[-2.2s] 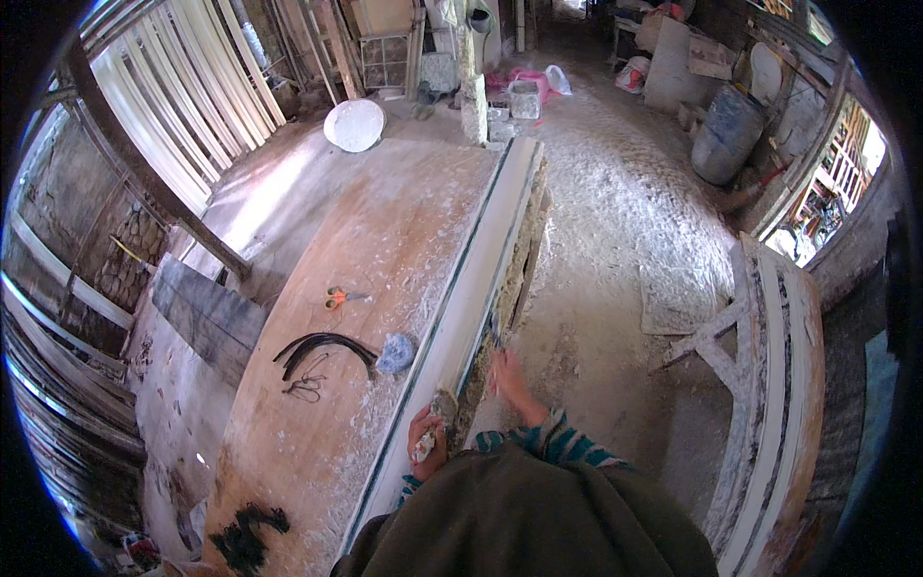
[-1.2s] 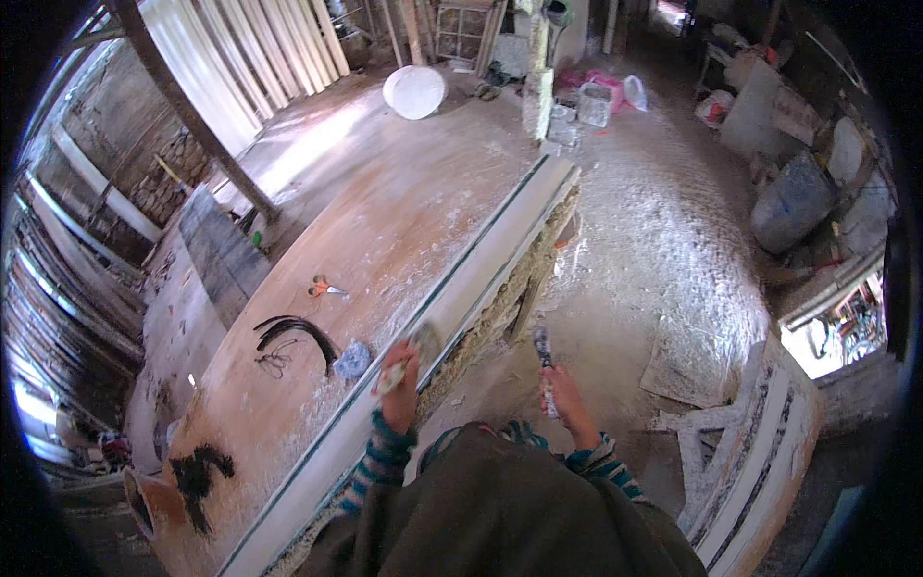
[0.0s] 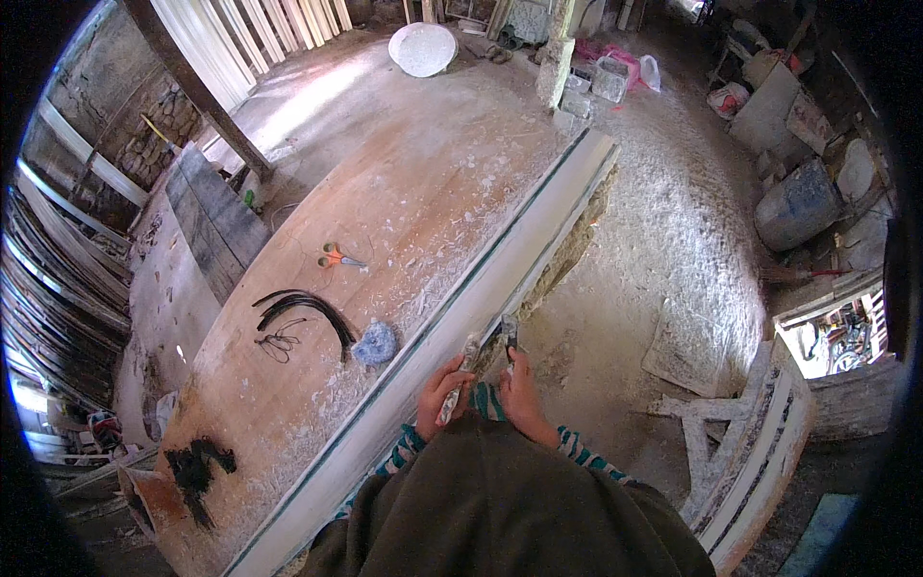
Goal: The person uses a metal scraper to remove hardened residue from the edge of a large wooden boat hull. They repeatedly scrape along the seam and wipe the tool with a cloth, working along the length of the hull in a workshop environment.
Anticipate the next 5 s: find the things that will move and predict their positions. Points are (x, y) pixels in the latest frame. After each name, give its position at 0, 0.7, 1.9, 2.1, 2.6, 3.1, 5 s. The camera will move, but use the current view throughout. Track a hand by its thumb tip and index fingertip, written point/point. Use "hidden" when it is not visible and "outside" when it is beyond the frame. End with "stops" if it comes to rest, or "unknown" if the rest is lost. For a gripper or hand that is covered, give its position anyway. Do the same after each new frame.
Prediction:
narrow metal scraper: (511, 346) (522, 331) (528, 329) (527, 318) (525, 316) (528, 321) (576, 246)
right hand: (504, 372)/(514, 348) (514, 353)/(521, 333) (521, 344)/(528, 331) (525, 328)/(532, 328) (522, 325)/(530, 333) (528, 322)/(535, 331) (576, 253)/(573, 262)

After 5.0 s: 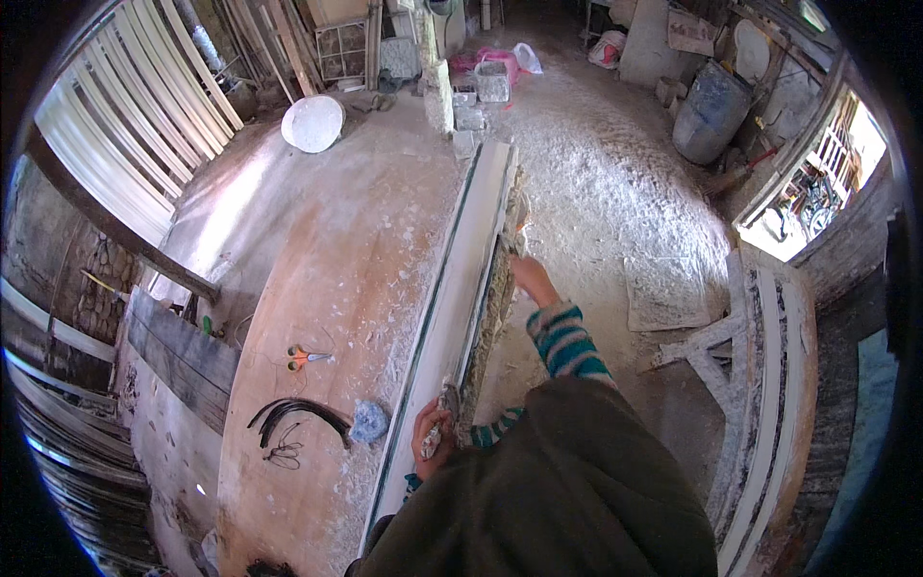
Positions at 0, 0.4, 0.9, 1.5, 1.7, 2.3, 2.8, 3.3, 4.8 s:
narrow metal scraper: (512, 252) (484, 402) (486, 388) (496, 371) (489, 369) (483, 346) (504, 346) (495, 311) (613, 213)
plaster-caked putty knife: (440, 421) (440, 417) (438, 417) (437, 419) (437, 418) (434, 417) (436, 415) (438, 412) (504, 277)
left hand: (447, 421)/(446, 414) (446, 417)/(447, 409) (445, 416)/(445, 408) (444, 416)/(443, 410) (445, 416)/(444, 409) (442, 415)/(442, 409) (444, 414)/(442, 407) (444, 412)/(442, 404) (509, 271)/(505, 265)
right hand: (515, 259)/(516, 267) (487, 382)/(476, 398) (491, 376)/(477, 392) (502, 356)/(489, 374) (494, 362)/(483, 380) (489, 343)/(481, 364) (508, 333)/(499, 354) (497, 303)/(488, 324) (615, 207)/(609, 224)

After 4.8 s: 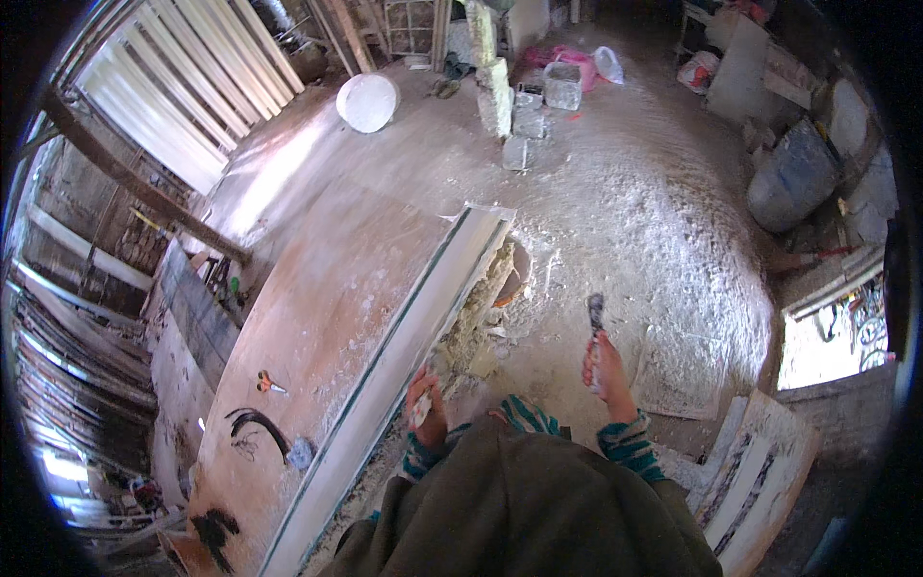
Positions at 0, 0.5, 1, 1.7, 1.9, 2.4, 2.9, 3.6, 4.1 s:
narrow metal scraper: (596, 338) (550, 333) (455, 382) (456, 358) (480, 322) (485, 333) (496, 309) (495, 299) (485, 311)
plaster-caked putty knife: (427, 392) (470, 311) (380, 408) (397, 406) (400, 406) (396, 406) stops
left hand: (435, 387)/(432, 381) (475, 318)/(475, 311) (387, 406)/(385, 400) (405, 407)/(403, 398) (405, 408)/(404, 399) (401, 407)/(403, 398) (400, 406)/(399, 398) stops
right hand: (600, 332)/(586, 349) (557, 331)/(550, 349) (450, 380)/(457, 391) (451, 352)/(454, 362) (475, 320)/(474, 332) (479, 331)/(486, 341) (490, 312)/(496, 320) (489, 304)/(492, 311) (482, 307)/(491, 313)

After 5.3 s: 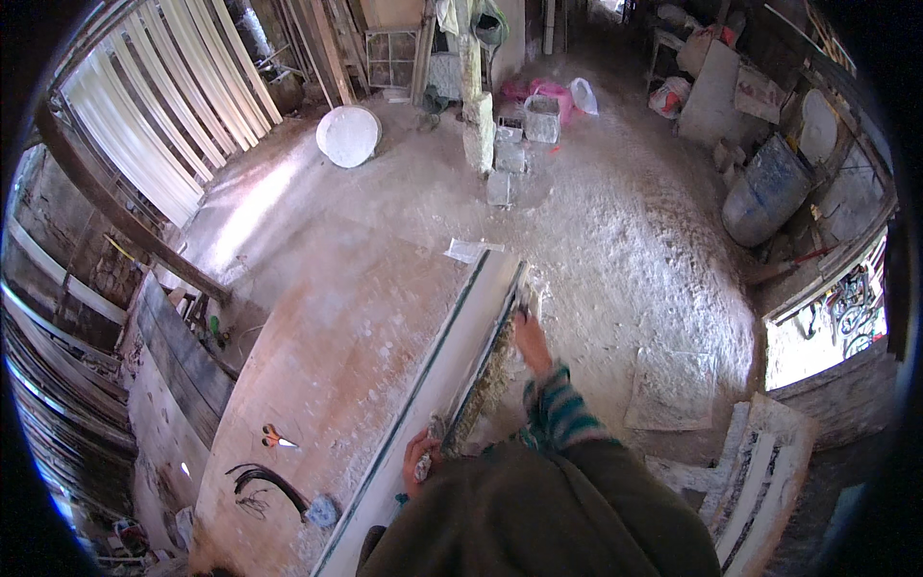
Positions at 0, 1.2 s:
narrow metal scraper: (524, 312) (531, 341)

